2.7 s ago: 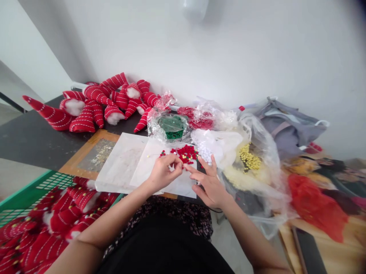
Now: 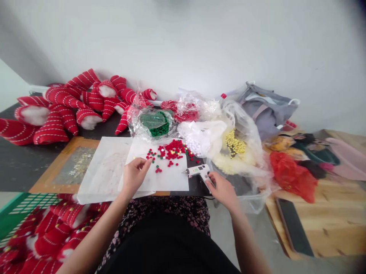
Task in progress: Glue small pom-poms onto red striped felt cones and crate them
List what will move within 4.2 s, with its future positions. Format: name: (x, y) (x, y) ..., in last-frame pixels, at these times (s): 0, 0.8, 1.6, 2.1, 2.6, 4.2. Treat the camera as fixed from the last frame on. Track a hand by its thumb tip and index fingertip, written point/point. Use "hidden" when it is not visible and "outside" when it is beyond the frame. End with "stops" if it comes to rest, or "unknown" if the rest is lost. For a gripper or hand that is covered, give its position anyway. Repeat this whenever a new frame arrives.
white hot glue gun: (201, 172) (204, 163) (225, 175) (225, 159) (225, 139) hidden
translucent glue stick: hidden hidden hidden hidden (188, 99) (174, 155)
left hand: (150, 160)/(147, 170) (176, 174)/(174, 181) unknown
right hand: (208, 181)/(208, 178) (200, 173)/(204, 167) (220, 159)/(217, 154) unknown

